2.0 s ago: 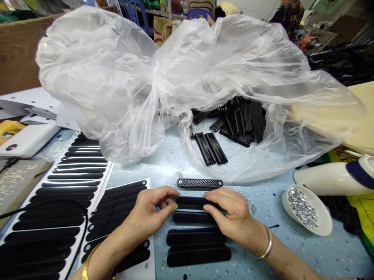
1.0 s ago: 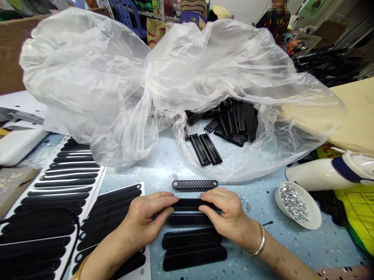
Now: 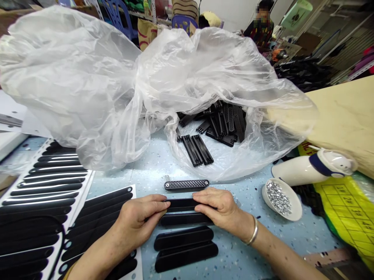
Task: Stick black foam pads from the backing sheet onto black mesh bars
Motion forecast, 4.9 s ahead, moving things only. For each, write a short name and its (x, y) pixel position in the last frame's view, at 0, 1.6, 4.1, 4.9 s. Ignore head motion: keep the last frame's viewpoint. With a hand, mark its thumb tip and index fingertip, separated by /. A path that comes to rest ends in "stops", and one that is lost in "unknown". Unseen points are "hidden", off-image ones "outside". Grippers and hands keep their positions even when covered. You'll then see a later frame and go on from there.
black mesh bar: (186, 185) (186, 185) (186, 185) (184, 192)
black foam pad: (182, 204) (183, 212) stops
black foam pad: hidden hidden (209, 194) (186, 189)
white backing sheet with pads: (102, 229) hidden (73, 252) (73, 252)
right hand: (195, 208)/(190, 200) outside (216, 210)/(210, 206) (199, 192)/(195, 188)

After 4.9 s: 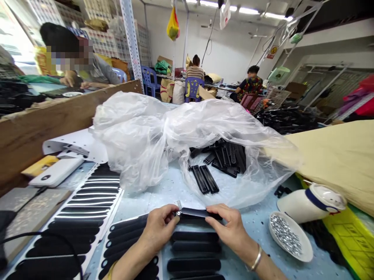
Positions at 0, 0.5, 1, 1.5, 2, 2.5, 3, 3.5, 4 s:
right hand: (208, 216)/(205, 212) (204, 219)/(201, 214) (203, 219)/(200, 214) (204, 219)/(201, 214) (203, 219)/(200, 214) (203, 218)/(200, 214) (202, 218)/(200, 213) (203, 219)/(199, 212) (216, 209)/(208, 207)

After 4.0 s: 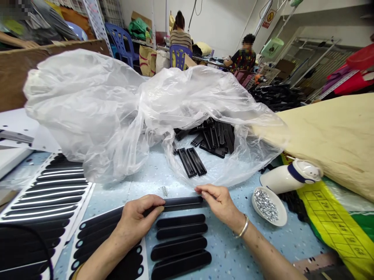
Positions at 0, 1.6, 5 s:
black mesh bar: (181, 205) (189, 202) hidden
black foam pad: (181, 201) (189, 201) hidden
left hand: (162, 206)/(166, 205) (183, 208)/(195, 202) unknown
right hand: (202, 193)/(194, 192) (199, 204)/(195, 198) unknown

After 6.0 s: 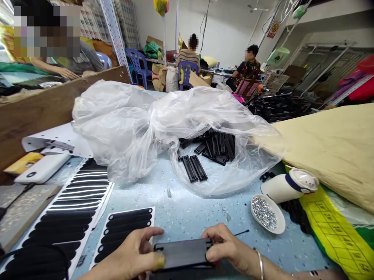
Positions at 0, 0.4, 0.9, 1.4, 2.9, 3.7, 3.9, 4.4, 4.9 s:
black mesh bar: (182, 253) (190, 189) (190, 189) (190, 189) (185, 211) (186, 211) (186, 211) (187, 217) (187, 217)
black mesh bar: (182, 213) (184, 201) (184, 201) (184, 201) (185, 220) (186, 219) (186, 219) (187, 226) (187, 226)
black mesh bar: (183, 232) (186, 231) (190, 222) (189, 214) (185, 229) (186, 227) (185, 228) (186, 237) (186, 237)
black mesh bar: (182, 238) (185, 230) (184, 222) (184, 220) (184, 241) (186, 237) (185, 239) (187, 248) (187, 248)
black mesh bar: (182, 249) (185, 239) (182, 232) (181, 233) (184, 251) (186, 245) (185, 246) (187, 261) (187, 261)
white backing sheet with pads: (126, 241) (126, 241) (126, 241) (126, 241) (126, 241) (126, 241) (126, 241) (127, 264) outside
left hand: (162, 253)/(165, 230) (167, 232)/(161, 236) (170, 224)/(165, 226) (161, 205)/(163, 202) (168, 211)/(174, 205) (166, 217)/(170, 204) (165, 217)/(170, 204) outside outside
right hand: (205, 253)/(201, 246) (200, 208)/(202, 236) (197, 224)/(203, 236) (210, 211)/(208, 214) (207, 199)/(196, 205) (214, 205)/(202, 206) (212, 206)/(202, 208) outside outside

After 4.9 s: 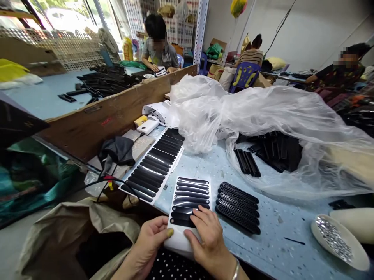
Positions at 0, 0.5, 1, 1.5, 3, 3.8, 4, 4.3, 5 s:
black foam pad: (185, 222) (183, 208) (231, 198) (189, 203) (193, 217) (203, 229) (198, 232) (202, 236) (205, 234)
black foam pad: (185, 216) (185, 216) (185, 216) (185, 216) (185, 216) (188, 212) (186, 213) (189, 200) (191, 204)
white backing sheet with pads: (188, 216) (189, 211) (191, 210) (192, 206) (192, 205) (192, 204) stops
left hand: (177, 229)/(179, 225) (181, 221)/(182, 219) (178, 222)/(176, 221) (171, 210)/(172, 198) (174, 205)/(179, 209) (170, 211)/(176, 214) (170, 204)/(174, 205) (172, 199)/(177, 199) (175, 209)/(183, 210)
right hand: (190, 229)/(188, 219) (189, 211)/(182, 218) (235, 186)/(226, 189) (196, 205)/(190, 209) (207, 231)/(204, 215) (210, 234)/(202, 233) (206, 239)/(201, 243) (212, 245)/(204, 242) (215, 244)/(206, 234)

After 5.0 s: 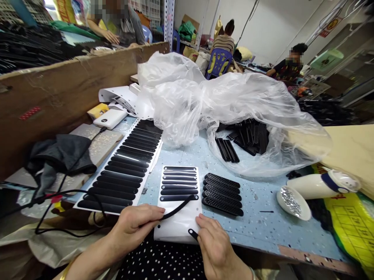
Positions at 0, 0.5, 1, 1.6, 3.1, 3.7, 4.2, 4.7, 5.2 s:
black mesh bar: (223, 208) (223, 208) (223, 208) (223, 208) (223, 208) (220, 213) (216, 211) stops
black foam pad: (194, 234) (193, 236) (192, 231) (181, 219) (246, 211) (231, 210) (218, 207) stops
black foam pad: (176, 209) (180, 210) (179, 214) (170, 207) (164, 206) stops
white backing sheet with pads: (179, 202) (178, 201) (178, 202) (173, 198) (167, 193) stops
left hand: (157, 218)/(167, 218) (161, 218)/(172, 217) (156, 226)/(171, 229) (134, 226)/(158, 213) (204, 200)/(202, 195) (202, 209)/(204, 199) (202, 206)/(206, 201) stops
right hand: (204, 241)/(194, 234) (205, 243)/(195, 238) (203, 237)/(193, 233) (193, 225)/(182, 220) (252, 219)/(246, 213) (245, 219)/(240, 213) (233, 213)/(227, 208) (231, 212)/(224, 207) (230, 211)/(223, 209)

